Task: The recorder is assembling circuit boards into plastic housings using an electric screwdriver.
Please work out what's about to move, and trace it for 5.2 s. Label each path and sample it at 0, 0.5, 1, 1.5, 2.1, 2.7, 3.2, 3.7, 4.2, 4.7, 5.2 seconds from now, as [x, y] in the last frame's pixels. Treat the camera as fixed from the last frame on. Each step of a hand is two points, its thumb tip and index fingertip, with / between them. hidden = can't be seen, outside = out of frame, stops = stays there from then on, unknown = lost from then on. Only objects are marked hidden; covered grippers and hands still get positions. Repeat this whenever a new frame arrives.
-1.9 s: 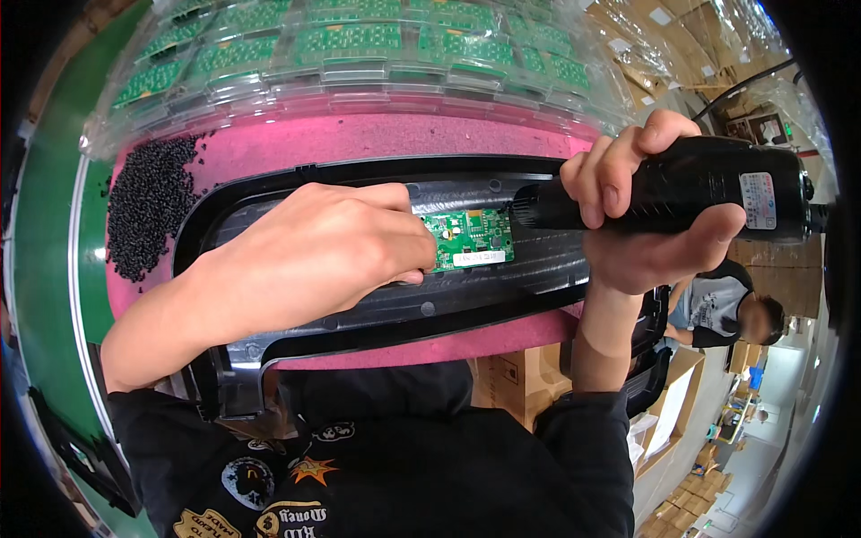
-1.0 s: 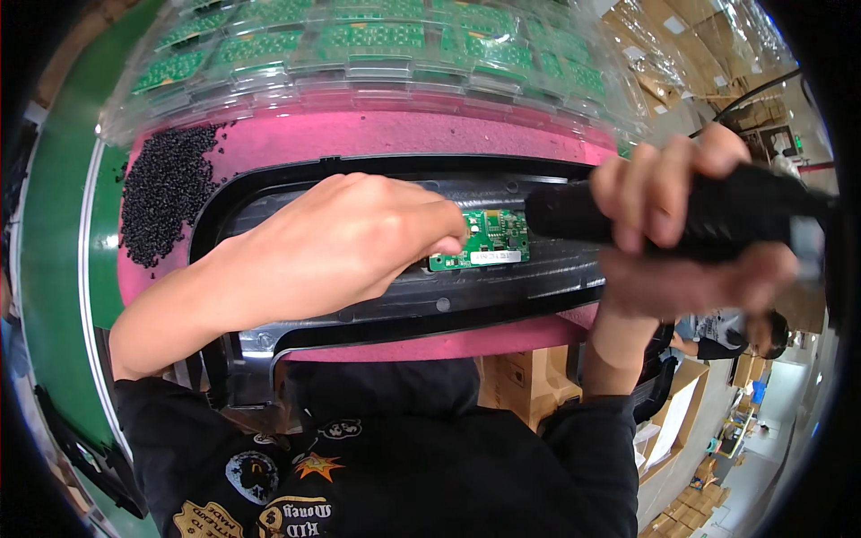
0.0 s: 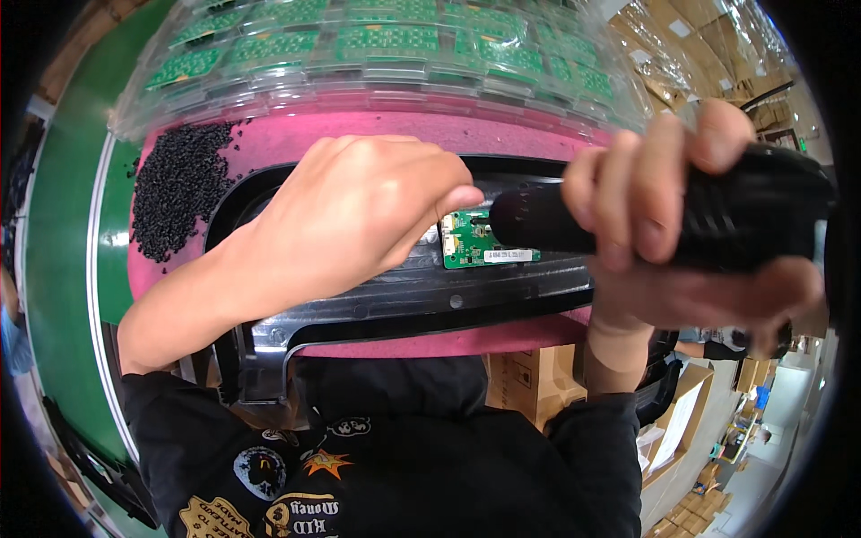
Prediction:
black electric screwdriver: [659, 215] [625, 155] [640, 202] [655, 268] [620, 264] [638, 281] [679, 314] [685, 236] [685, 226] [601, 161] [601, 161]
black plastic housing: [430, 262] [430, 262] [430, 262] [430, 262] [430, 262] [430, 262] [430, 262] [430, 262] [430, 262] [431, 244] [247, 103]
green circuit board: [487, 241] [487, 241] [487, 241] [487, 241] [487, 241] [487, 241] [487, 241] [487, 241] [487, 241] [488, 237] [171, 123]
left hand: [464, 213]/[446, 196] [439, 217]/[422, 203] [418, 225]/[416, 207] [464, 253]/[472, 224] [459, 187]/[431, 183] [431, 249]/[429, 224] [456, 277]/[465, 250] [440, 227]/[448, 214] [418, 188]/[428, 151] [312, 187]/[324, 157] unknown

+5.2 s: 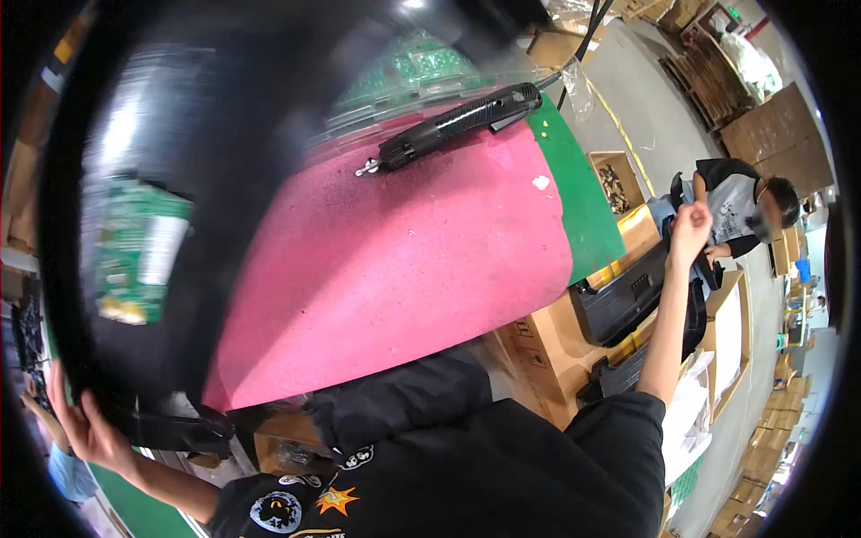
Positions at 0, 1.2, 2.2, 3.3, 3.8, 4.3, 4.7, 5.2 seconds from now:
black plastic housing: [188, 215] [109, 439] stops
green circuit board: [140, 250] [105, 447] stops
black plastic housing: hidden [708, 193] [415, 238] [358, 268] [379, 278] stops
green circuit board: hidden hidden [140, 216] [130, 203] [279, 244] [394, 210] [396, 249] [396, 248]
left hand: [74, 390]/[53, 365] [130, 390]/[121, 363] [134, 371]/[121, 361] [229, 349]/[227, 350] [255, 290]/[252, 172] [339, 268]/[336, 197] [353, 290]/[355, 231] [350, 293]/[351, 234]
right hand: [683, 204]/[692, 201] [683, 248]/[695, 239] [508, 275]/[485, 258] [128, 188]/[127, 184] [338, 212]/[277, 208] [440, 231]/[443, 147] [451, 260]/[439, 206] [448, 260]/[439, 207]

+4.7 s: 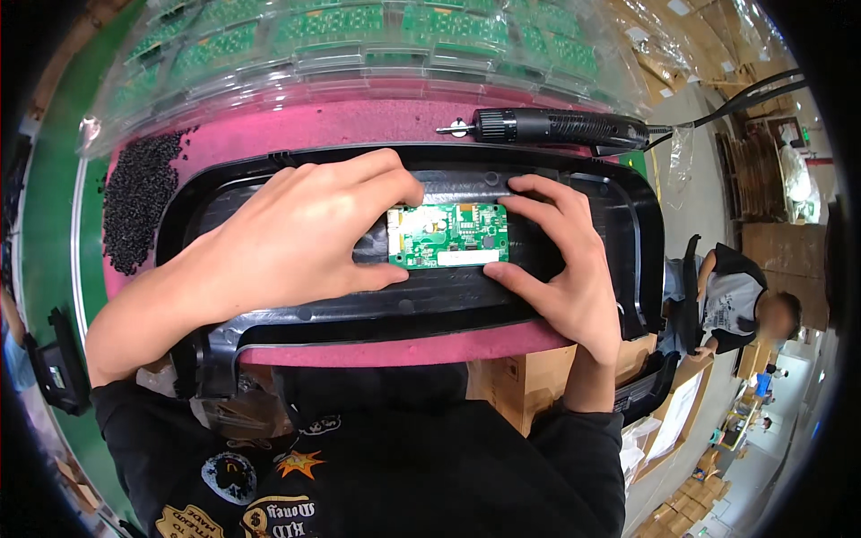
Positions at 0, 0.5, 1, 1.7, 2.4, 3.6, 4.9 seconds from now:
black electric screwdriver: [558, 128] [558, 128] [558, 128] [630, 53] [657, 195] [669, 314] [682, 192]
left hand: [382, 267]/[410, 200] [377, 269]/[402, 201] [371, 281]/[408, 199] [399, 238]/[403, 175] [408, 263]/[403, 211] [383, 187]/[393, 185] [386, 222]/[348, 221]
right hand: [499, 266]/[512, 204] [495, 265]/[509, 205] [655, 166]/[675, 127] [689, 37]/outside [828, 297]/[757, 63] unknown

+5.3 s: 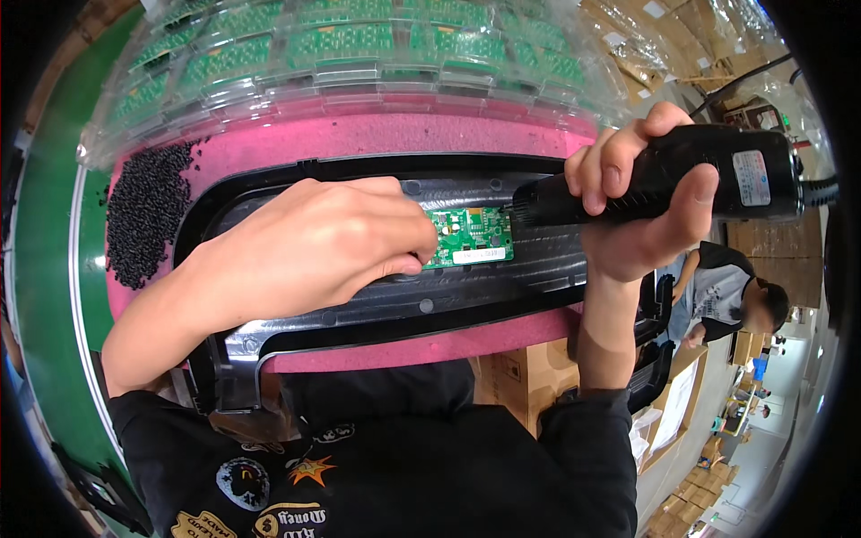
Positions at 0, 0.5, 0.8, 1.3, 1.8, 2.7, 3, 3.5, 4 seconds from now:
black electric screwdriver: [659, 179] [649, 160] [655, 271] [647, 263] [618, 157] [658, 232] [659, 259] [630, 243] [625, 219]
left hand: [411, 263]/[408, 245] [387, 269]/[378, 257] [425, 261]/[433, 235] [421, 232]/[429, 213] [412, 162]/[390, 160] [431, 235]/[426, 212] [423, 251]/[433, 225] [199, 139]/[206, 127] [191, 129]/[199, 115]
right hand: [726, 178]/[642, 112] [701, 154]/[605, 91] [790, 406]/[788, 247] [790, 430]/[802, 244] [709, 151]/[549, 78] unknown

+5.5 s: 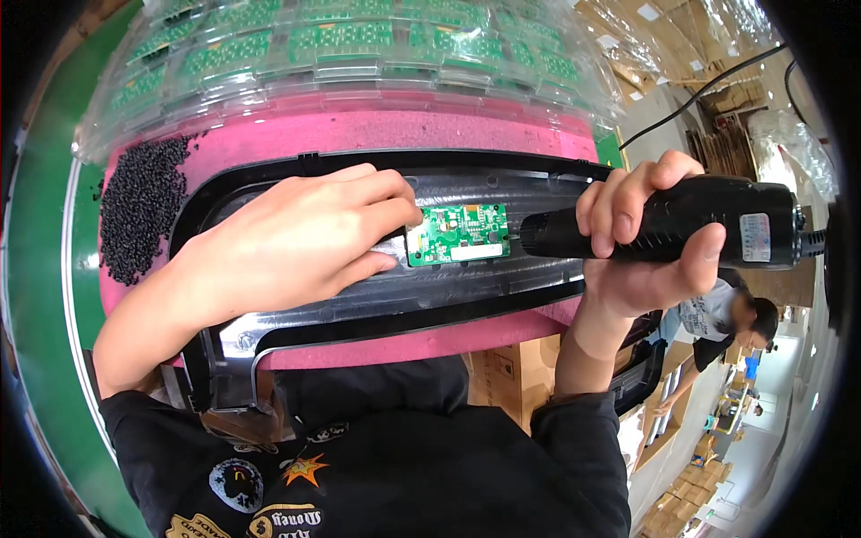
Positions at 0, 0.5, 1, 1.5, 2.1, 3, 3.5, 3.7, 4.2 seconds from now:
black electric screwdriver: [659, 225] [652, 227] [611, 128] [566, 137] stops
black plastic housing: [406, 256] [406, 256] [425, 243] [452, 237] [19, 292] hidden hidden hidden hidden
green circuit board: [459, 234] [459, 234] [459, 236] [461, 241] hidden [35, 375] stops
black plastic housing: hidden hidden hidden [610, 329] [609, 319] [721, 242] [417, 260] [379, 245] [396, 247]
left hand: [378, 264]/[409, 217] [374, 266]/[401, 221] [277, 177]/[285, 142] [172, 236]/[165, 215] [45, 397]/[41, 377] [61, 140]/[66, 86] [314, 190]/[301, 161] [299, 188]/[307, 161] [316, 172]/[321, 158]
right hand: [735, 235]/[658, 163] [705, 256]/[625, 168] [658, 148]/[649, 134] [679, 247]/[690, 253] [599, 289]/[611, 306] [668, 323]/[672, 323] [572, 305]/[577, 301] [503, 262]/[509, 237] [172, 68]/[180, 41]

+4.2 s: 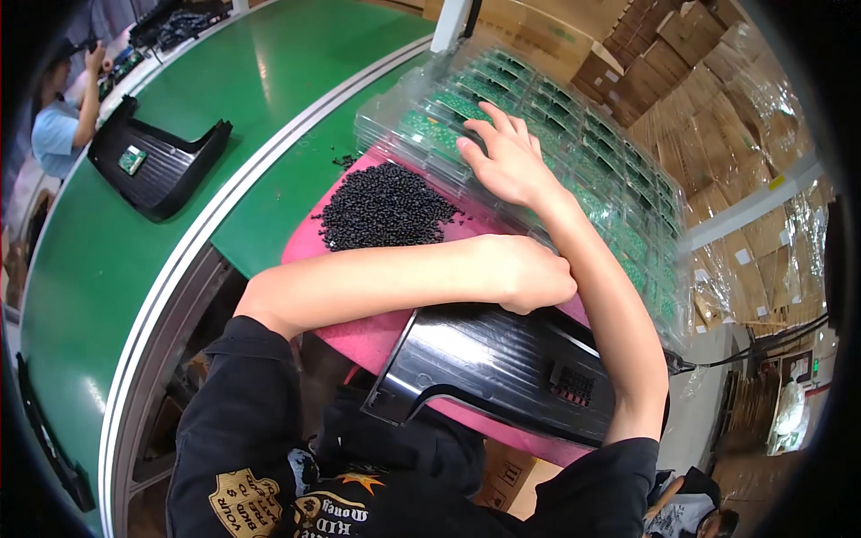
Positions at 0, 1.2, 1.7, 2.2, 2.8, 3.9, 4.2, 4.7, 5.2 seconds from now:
black electric screwdriver: [675, 363] [675, 363] [675, 363] [675, 363] [675, 363] [685, 356] [673, 381] [673, 420] [662, 419]
black plastic housing: [518, 370] [503, 379] stops
green circuit board: hidden [630, 359] [579, 383] stops
left hand: [521, 298]/[527, 291] [578, 365]/[631, 317] [524, 382]/[563, 352] [520, 382]/[557, 353] [542, 258]/[545, 243] [530, 234]/[541, 229] [588, 341]/[597, 331] [572, 369]/[579, 353] [559, 374]/[575, 360]
right hand: [469, 142]/[474, 122] [619, 395]/[656, 355] [581, 413]/[602, 379] [579, 412]/[600, 378] [661, 391]/[687, 369] [742, 374]/[727, 318] [746, 409]/[741, 336] [743, 455]/[741, 412] [724, 471]/[727, 407]

